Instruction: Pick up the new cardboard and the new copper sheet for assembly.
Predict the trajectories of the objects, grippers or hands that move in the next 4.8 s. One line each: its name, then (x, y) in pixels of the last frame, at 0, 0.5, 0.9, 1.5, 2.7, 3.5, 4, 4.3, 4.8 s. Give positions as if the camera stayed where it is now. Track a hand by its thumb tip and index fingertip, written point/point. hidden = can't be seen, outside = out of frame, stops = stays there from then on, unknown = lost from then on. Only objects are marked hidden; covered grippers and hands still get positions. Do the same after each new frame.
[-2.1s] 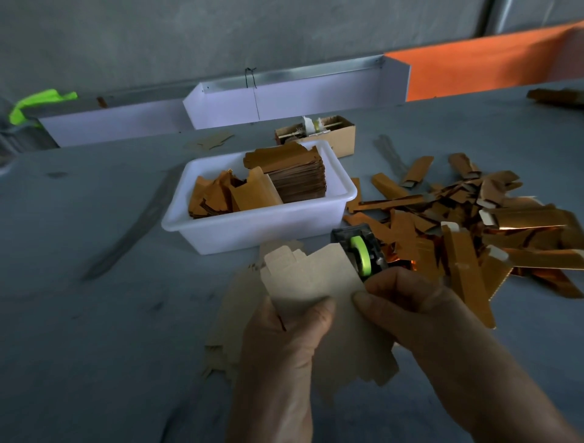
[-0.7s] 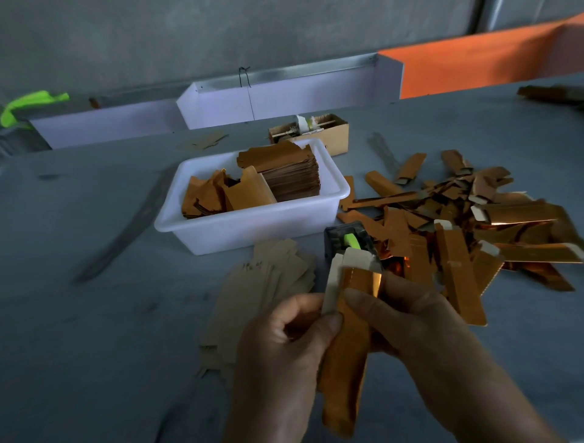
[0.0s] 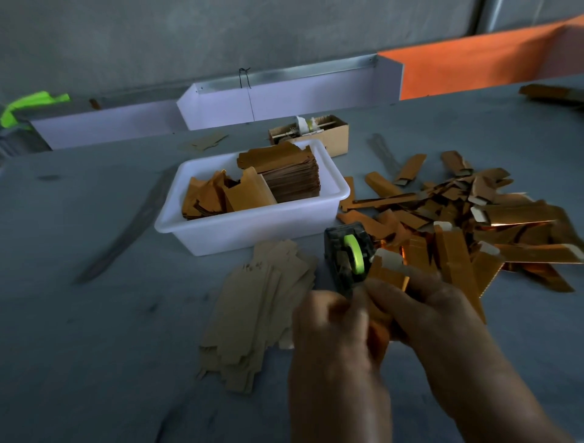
copper foil carton: (381, 301) (342, 327) (341, 316) (345, 317) (375, 307) (376, 326) (372, 296) (367, 283) (429, 265)
copper foil carton: (239, 312) (239, 312) (239, 312) (239, 312) (239, 312) (239, 312) (239, 312) (239, 312) (247, 289)
left hand: (385, 358)/(392, 315) (334, 316)/(342, 320) (332, 309)/(341, 318) (333, 305)/(341, 315) (366, 290)/(371, 298) (370, 310)/(381, 312) (363, 309)/(371, 317) (355, 291)/(364, 304) (269, 305)/(252, 293)
right hand: (365, 281)/(364, 301) (403, 265)/(392, 270) (378, 287)/(380, 299) (378, 286)/(379, 295) (397, 312)/(382, 301) (369, 305)/(387, 288) (353, 299)/(382, 286) (369, 313)/(374, 291) (445, 248)/(426, 247)

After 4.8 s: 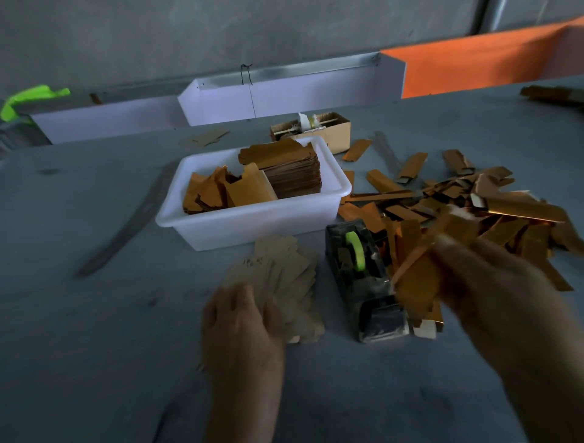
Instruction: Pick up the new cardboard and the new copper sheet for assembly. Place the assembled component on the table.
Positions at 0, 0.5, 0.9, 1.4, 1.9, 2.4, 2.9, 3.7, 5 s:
copper foil carton: (431, 260) (457, 238) stops
copper foil carton: (248, 283) (252, 284) (338, 273) (342, 287) (359, 333) (336, 319) (323, 310) (345, 327) (373, 315)
left hand: (269, 300)/(252, 288) (255, 305)/(258, 316) (353, 302)/(360, 290) (320, 288)/(325, 295) (335, 298)/(347, 285) (339, 314)/(320, 272) (343, 310)/(334, 286) (350, 316)/(353, 291) (354, 316)/(366, 319)
right hand: (447, 245)/(428, 243) (388, 269)/(376, 259) (355, 293)/(339, 302) (361, 296)/(338, 288) (360, 290)/(353, 279) (364, 288)/(356, 294) (342, 316)/(338, 296) (344, 300)/(341, 303) (370, 266)/(372, 298)

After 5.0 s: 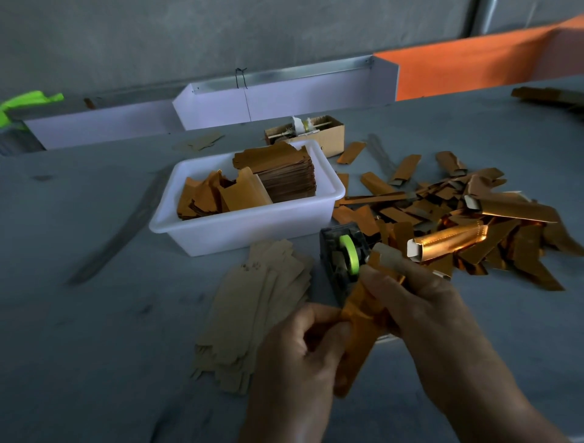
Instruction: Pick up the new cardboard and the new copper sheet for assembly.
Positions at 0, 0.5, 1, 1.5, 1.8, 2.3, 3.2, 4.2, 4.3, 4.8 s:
copper foil carton: (365, 320) (335, 329) (347, 322) (340, 313) (365, 307) (374, 310) (373, 324) (361, 298) (362, 305) (429, 232)
copper foil carton: (233, 315) (233, 315) (233, 315) (233, 315) (233, 315) (233, 315) (233, 315) (233, 315) (233, 315) (237, 292)
left hand: (348, 321)/(360, 323) (323, 315)/(328, 328) (337, 309)/(344, 322) (326, 299)/(335, 315) (357, 294)/(363, 308) (366, 290)/(368, 300) (367, 306)/(372, 317) (352, 294)/(358, 314) (350, 295)/(359, 312) (265, 304)/(240, 305)
right hand: (362, 270)/(365, 302) (402, 256)/(395, 273) (364, 291)/(365, 302) (375, 293)/(377, 309) (373, 308)/(379, 324) (387, 320)/(387, 310) (363, 305)/(381, 285) (360, 313)/(376, 293) (357, 312)/(362, 297) (435, 221)/(432, 221)

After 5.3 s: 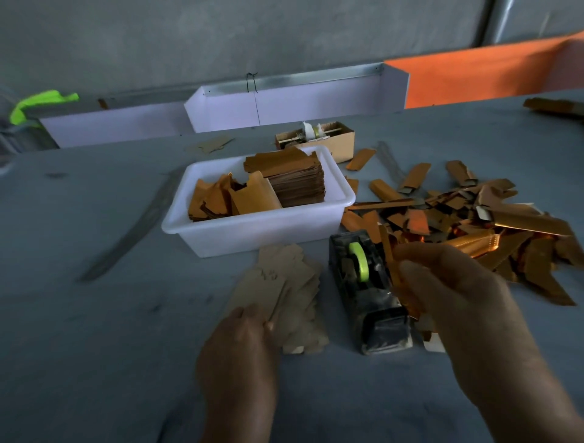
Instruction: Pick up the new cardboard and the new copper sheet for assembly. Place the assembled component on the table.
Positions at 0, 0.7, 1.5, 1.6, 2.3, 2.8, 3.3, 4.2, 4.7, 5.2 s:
copper foil carton: (255, 300) (332, 294) (339, 319) (340, 327) (328, 315) (313, 301) (303, 302) (348, 326) (362, 293) (370, 334)
left hand: (268, 309)/(258, 313) (317, 298)/(324, 287) (316, 316)/(329, 303) (315, 319)/(337, 301) (333, 329)/(330, 290) (322, 302)/(312, 284) (325, 304)/(327, 303) (332, 307)/(334, 296) (375, 317)/(369, 299) (360, 315)/(347, 314)
right hand: (403, 261)/(394, 251) (345, 301)/(321, 299) (365, 284)/(381, 229) (364, 279)/(368, 228) (366, 286)/(358, 285) (347, 304)/(352, 305) (311, 321)/(311, 309) (345, 305)/(336, 296) (348, 292)/(346, 316) (360, 300)/(349, 310)

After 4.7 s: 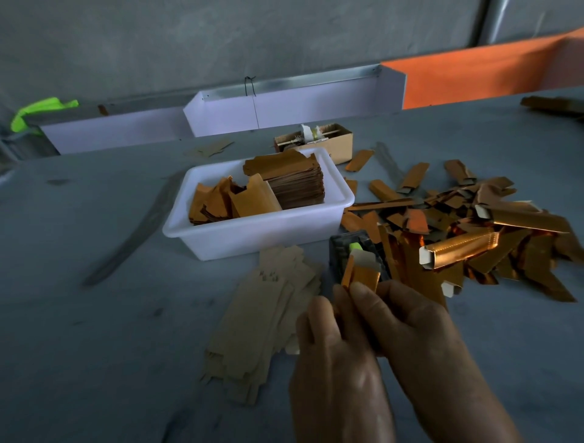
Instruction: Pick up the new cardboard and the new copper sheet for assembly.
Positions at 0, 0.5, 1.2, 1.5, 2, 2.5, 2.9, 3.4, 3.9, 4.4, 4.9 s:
copper foil carton: (361, 292) (370, 332) (382, 332) (340, 331) (372, 330) (370, 335) (382, 320) (388, 321) (394, 330) (393, 335) (391, 338)
left hand: (375, 316)/(369, 298) (361, 315)/(347, 313) (373, 325)/(378, 328) (324, 316)/(348, 309) (361, 321)/(380, 309) (354, 326)/(374, 314) (370, 310)/(388, 293) (375, 309)/(402, 298) (392, 317)/(355, 291) (390, 323)/(369, 312) (386, 323)/(378, 314)
right hand: (348, 292)/(347, 316) (359, 299)/(349, 310) (373, 298)/(355, 305) (418, 283)/(413, 294) (376, 297)/(380, 310) (390, 288)/(389, 295) (391, 317)/(398, 330) (389, 321)/(398, 332) (403, 325)/(392, 321) (386, 326)/(400, 305) (378, 319)/(397, 305)

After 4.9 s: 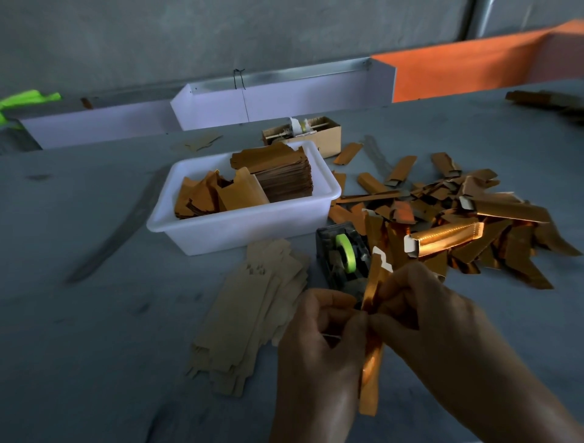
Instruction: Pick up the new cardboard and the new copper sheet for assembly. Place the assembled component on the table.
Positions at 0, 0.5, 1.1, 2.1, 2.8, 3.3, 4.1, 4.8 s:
copper foil carton: (372, 327) (376, 293) (363, 309) (419, 248) (420, 253) (423, 248) stops
copper foil carton: (232, 317) (232, 317) (232, 317) (247, 315) (278, 316) (317, 327) (287, 288) (283, 281)
left hand: (369, 313)/(360, 304) (363, 316)/(366, 317) (332, 289)/(332, 297) (233, 297)/(219, 310) (259, 277)/(262, 268) (290, 274)/(269, 240) (281, 273)/(278, 263) (305, 296)/(305, 288)
right hand: (361, 309)/(379, 294) (361, 298)/(377, 277) (367, 299)/(373, 271) (419, 262)/(427, 243) (410, 248)/(406, 234) (328, 273)/(321, 261) (322, 296)/(317, 285) (290, 306)/(307, 292)

